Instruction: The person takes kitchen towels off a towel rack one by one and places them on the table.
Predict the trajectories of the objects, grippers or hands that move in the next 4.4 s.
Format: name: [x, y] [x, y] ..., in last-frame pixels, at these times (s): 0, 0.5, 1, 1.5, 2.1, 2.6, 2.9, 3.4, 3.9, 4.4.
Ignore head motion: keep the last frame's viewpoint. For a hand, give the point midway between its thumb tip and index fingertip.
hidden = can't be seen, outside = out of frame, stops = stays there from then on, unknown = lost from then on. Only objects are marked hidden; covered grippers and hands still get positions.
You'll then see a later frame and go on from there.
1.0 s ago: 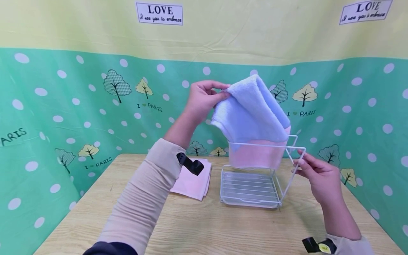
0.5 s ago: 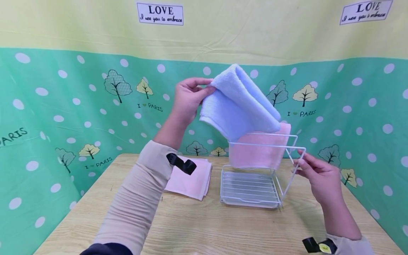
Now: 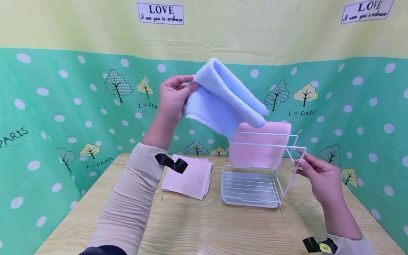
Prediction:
light blue towel: [223, 98] [200, 108] [190, 120] [182, 130] [174, 141] [171, 151] [170, 154] [162, 165] [149, 169] [143, 173]
left hand: [196, 79] [181, 84] [171, 98] [161, 110] [154, 123] [150, 136] [147, 141] [140, 153] [129, 161] [122, 166]

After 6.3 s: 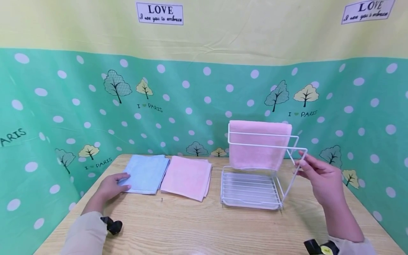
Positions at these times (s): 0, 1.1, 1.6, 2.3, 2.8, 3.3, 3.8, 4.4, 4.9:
light blue towel: [145, 174] [136, 172] stops
left hand: [126, 182] [145, 170] [150, 169] [159, 168] [170, 166] [178, 164] [186, 159] [198, 152] [207, 148]

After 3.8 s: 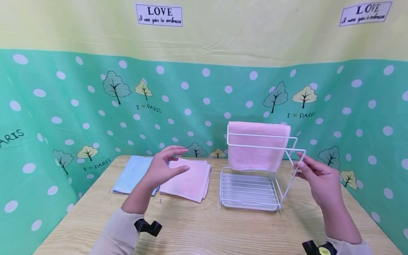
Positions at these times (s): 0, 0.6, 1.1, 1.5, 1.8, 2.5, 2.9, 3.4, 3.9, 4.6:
left hand: [185, 160] [197, 153] [206, 149] [212, 143] [217, 139] [227, 131] [232, 127] [239, 125] [246, 125] [254, 127]

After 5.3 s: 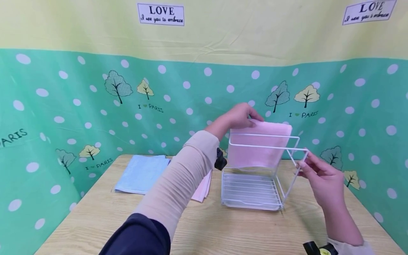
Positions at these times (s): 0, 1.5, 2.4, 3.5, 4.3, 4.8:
pink towel with cream edging: [259, 144] [254, 129] [245, 114] [218, 102] [192, 122] [183, 136]
left hand: [258, 123] [244, 107] [228, 93] [195, 82] [170, 100] [164, 114]

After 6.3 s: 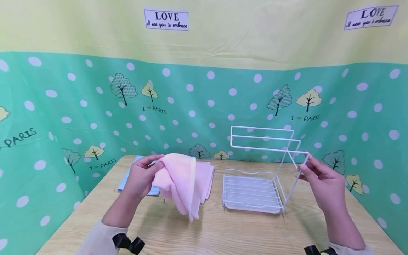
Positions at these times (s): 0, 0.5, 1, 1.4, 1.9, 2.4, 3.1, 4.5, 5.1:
pink towel with cream edging: [178, 182] [183, 188] [189, 194] [184, 206] [171, 204] [159, 210] [156, 211] [157, 210] [149, 218]
left hand: [160, 160] [162, 166] [168, 174] [164, 185] [147, 190] [136, 205] [142, 204] [137, 202] [130, 207]

